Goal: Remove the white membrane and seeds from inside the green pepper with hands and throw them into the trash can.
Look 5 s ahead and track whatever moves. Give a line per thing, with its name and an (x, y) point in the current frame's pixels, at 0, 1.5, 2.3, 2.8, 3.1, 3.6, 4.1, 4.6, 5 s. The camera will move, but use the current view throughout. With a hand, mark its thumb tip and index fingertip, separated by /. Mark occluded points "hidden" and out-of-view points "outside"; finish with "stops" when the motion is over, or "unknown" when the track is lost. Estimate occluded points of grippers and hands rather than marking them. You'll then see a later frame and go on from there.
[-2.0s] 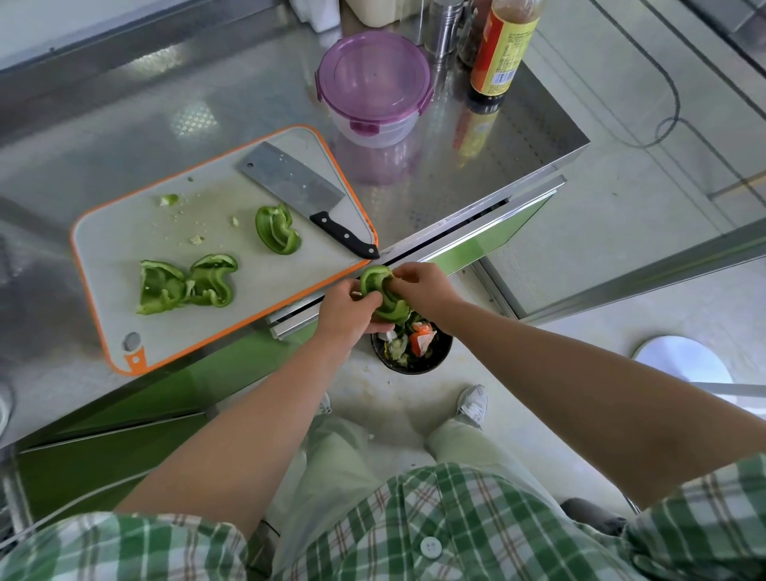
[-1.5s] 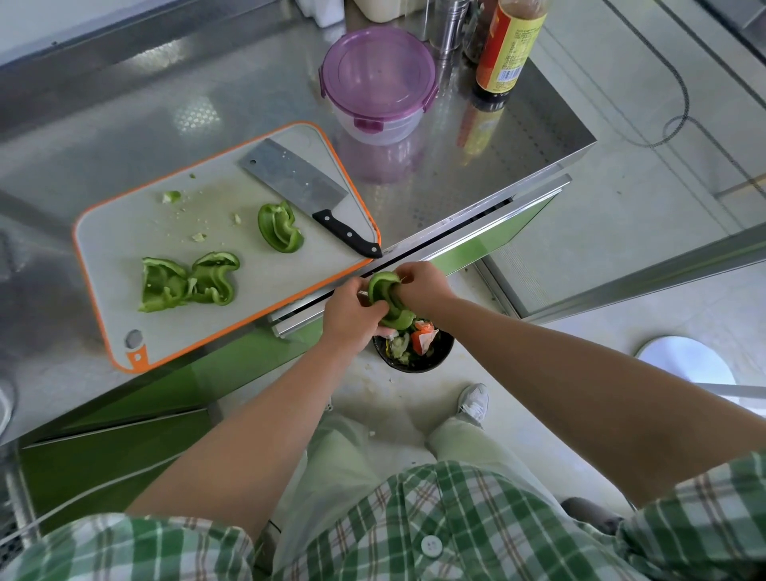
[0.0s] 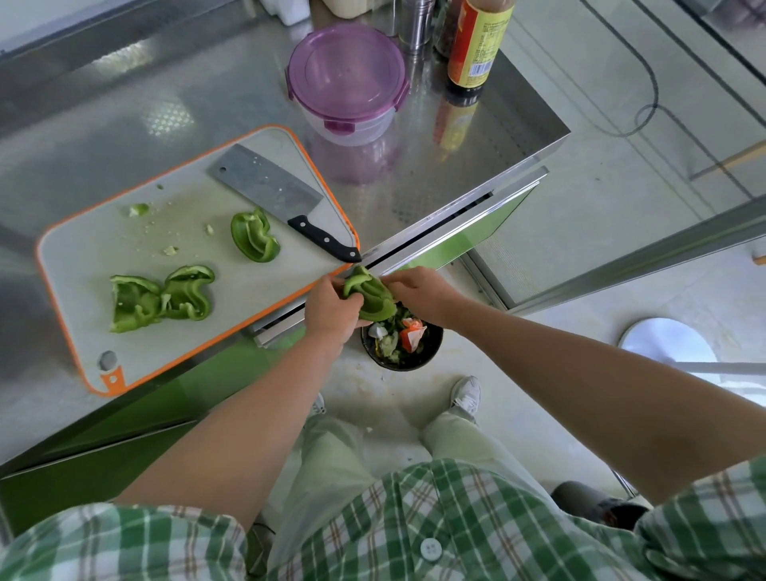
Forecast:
green pepper piece: (370, 296) (403, 303) (406, 298) (408, 279) (410, 283) (376, 267) (351, 275) (94, 256) (77, 287)
left hand: (363, 302)/(354, 292) (387, 297)/(379, 288) (387, 301)/(387, 288) (399, 280)/(396, 274) (388, 260)/(398, 277) (358, 263)/(365, 271) (328, 283)/(331, 272) (76, 271)/(60, 259) (51, 289)/(49, 278)
right hand: (394, 285)/(378, 280) (434, 261)/(423, 269) (432, 260)/(419, 268) (414, 284)/(414, 284) (429, 267)/(419, 277) (398, 241)/(396, 253) (392, 258)/(374, 258) (224, 256)/(217, 250) (183, 288)/(198, 265)

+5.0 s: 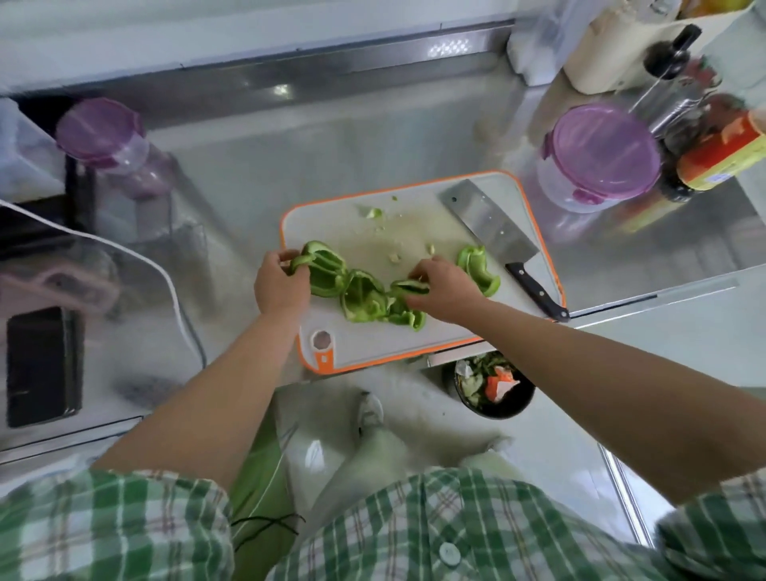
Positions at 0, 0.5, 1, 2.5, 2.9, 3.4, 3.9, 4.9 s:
green pepper piece: (321, 268) (309, 256) stops
green pepper piece: (363, 297) (363, 297) (362, 298) (341, 300) stops
green pepper piece: (406, 305) (406, 314) (407, 313) (405, 305) (403, 302) (411, 272) (437, 276) (465, 263)
left hand: (303, 264)/(298, 253) (300, 272)/(265, 261) (358, 279)/(344, 278) (324, 288)/(331, 281) (325, 289)/(333, 302) (403, 287)/(396, 304) (406, 292)/(411, 309) (465, 292)/(464, 311)
right hand: (403, 297)/(412, 278) (367, 276)/(363, 252) (362, 278)/(373, 271) (411, 271)/(404, 258) (418, 285)/(421, 280) (429, 277)/(431, 264) (454, 289)/(453, 272) (477, 282)/(477, 268)

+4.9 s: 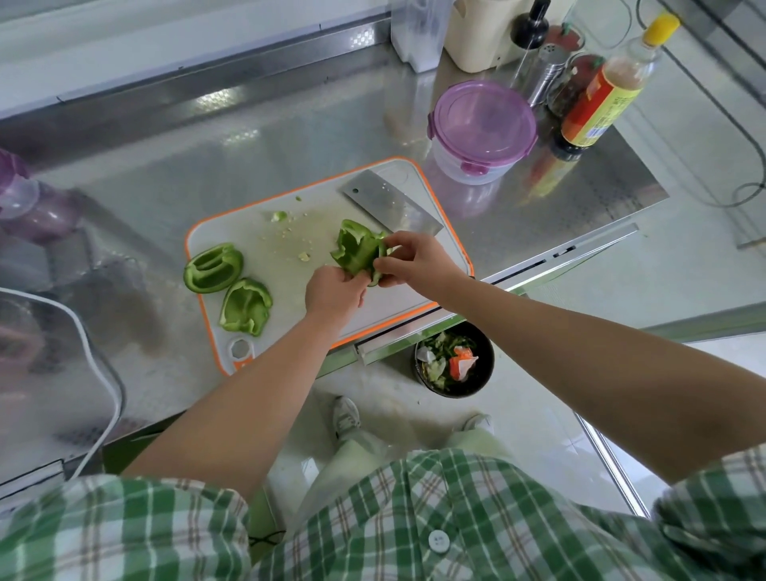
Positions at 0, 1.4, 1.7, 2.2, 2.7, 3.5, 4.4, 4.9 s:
left hand: (369, 276)/(366, 295) (369, 273)/(366, 303) (366, 277)/(368, 300) (349, 284)/(360, 287) (372, 281)/(367, 301) (373, 254)/(380, 257) (367, 248)/(376, 249) (363, 253)/(371, 248)
right hand: (376, 265)/(378, 252) (387, 268)/(382, 259) (386, 268)/(376, 257) (392, 261)/(385, 251) (391, 269)/(381, 262) (395, 259)/(378, 252) (388, 235)/(380, 245) (382, 252)/(370, 243)

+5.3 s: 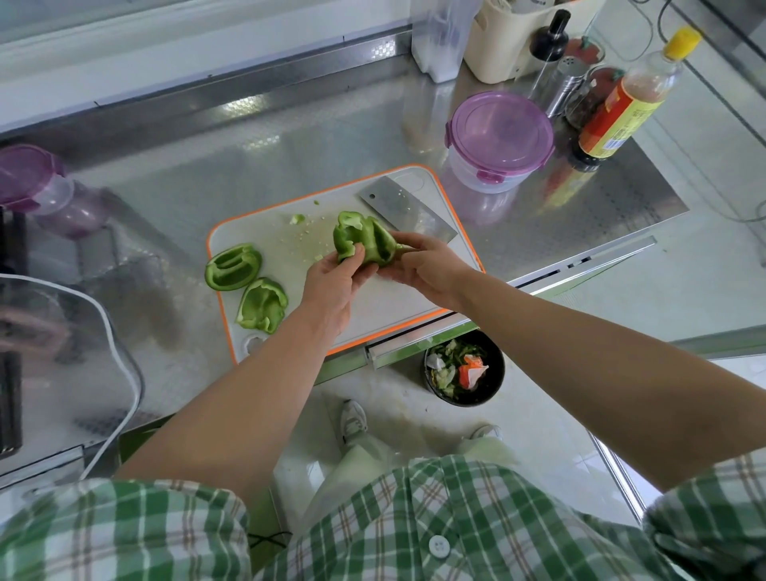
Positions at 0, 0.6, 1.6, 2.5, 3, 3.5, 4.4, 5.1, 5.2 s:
green pepper piece: (364, 238) (361, 237) (316, 253) (252, 296) (249, 300) stops
green pepper piece: hidden hidden hidden (384, 266) (384, 266) (384, 266) (390, 252) (353, 231) (346, 229)
left hand: (365, 250)/(370, 245) (360, 251)/(366, 244) (321, 264)/(324, 261) (244, 312)/(235, 315) (241, 270)/(249, 261) (319, 247)/(321, 248) (381, 260)/(376, 259) (346, 243)/(343, 237) (338, 243)/(335, 236)
right hand: (401, 274)/(378, 244) (384, 261)/(372, 251) (345, 255)/(346, 255) (364, 262)/(348, 264) (375, 247)/(349, 244) (361, 244)/(356, 239) (409, 261)/(405, 254) (402, 242)/(383, 248) (402, 241)/(382, 245)

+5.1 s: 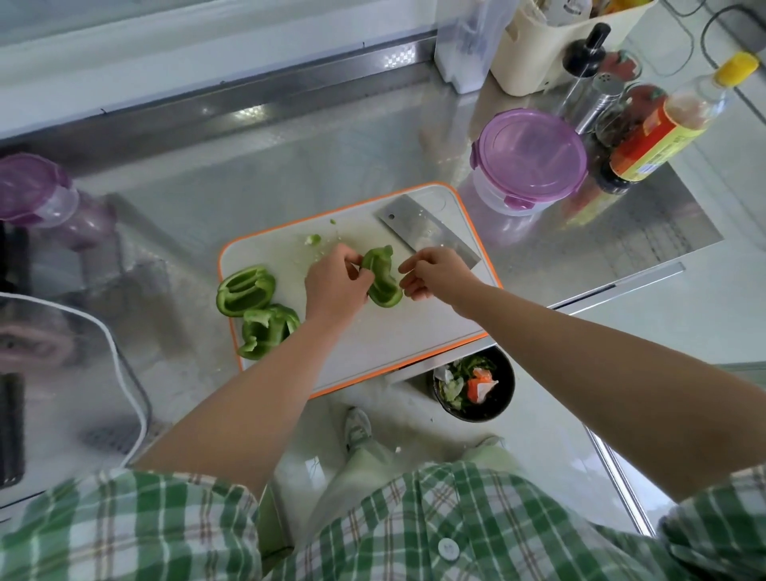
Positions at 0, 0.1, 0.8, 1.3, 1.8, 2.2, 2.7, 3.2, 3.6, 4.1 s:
green pepper piece: (382, 276) (374, 274) (350, 272) (358, 280) (359, 282) (350, 295) (329, 300) (222, 302) (234, 286) (214, 292)
left hand: (365, 271)/(362, 265) (357, 271)/(354, 264) (336, 271)/(330, 264) (345, 276)/(340, 270) (342, 279)/(340, 277) (337, 287)/(330, 290) (317, 287)/(314, 292) (212, 295)/(214, 296) (225, 296)/(220, 295) (212, 299)/(189, 289)
right hand: (424, 270)/(404, 276) (424, 269)/(402, 273) (396, 270)/(401, 275) (380, 288)/(385, 296) (385, 281)/(389, 293) (366, 275)/(367, 272) (371, 273)/(360, 278) (346, 290)/(334, 298) (349, 289)/(336, 297) (367, 265)/(356, 267)

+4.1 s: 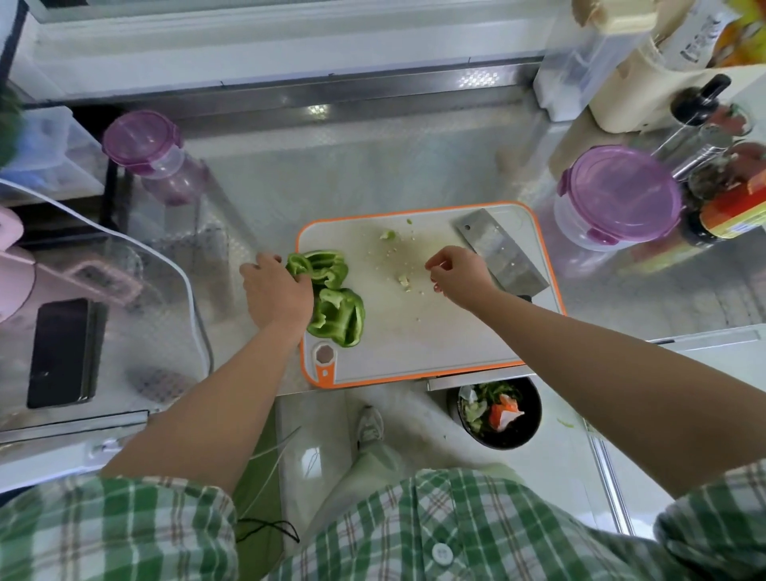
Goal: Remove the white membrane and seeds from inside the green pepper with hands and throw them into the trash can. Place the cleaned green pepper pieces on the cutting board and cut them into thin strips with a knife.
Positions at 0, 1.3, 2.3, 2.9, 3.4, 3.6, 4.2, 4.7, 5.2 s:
cleaver with black handle: (504, 255) (372, 258) (378, 259) (467, 226) (450, 234) (451, 220) (434, 228) (407, 206) (423, 252)
left hand: (293, 272)/(273, 259) (332, 264)/(330, 250) (332, 270)/(333, 259) (380, 240)/(383, 222) (380, 247)/(374, 215) (376, 249)/(371, 217) (365, 248)/(357, 215) (360, 245)/(342, 214) (354, 248)/(335, 218)
right hand: (439, 269)/(428, 269) (391, 282)/(393, 277) (397, 285)/(399, 279) (486, 236)/(494, 251) (469, 240)/(494, 248) (470, 228)/(495, 239) (453, 232)/(484, 236) (442, 200)/(442, 201) (456, 239)/(450, 239)

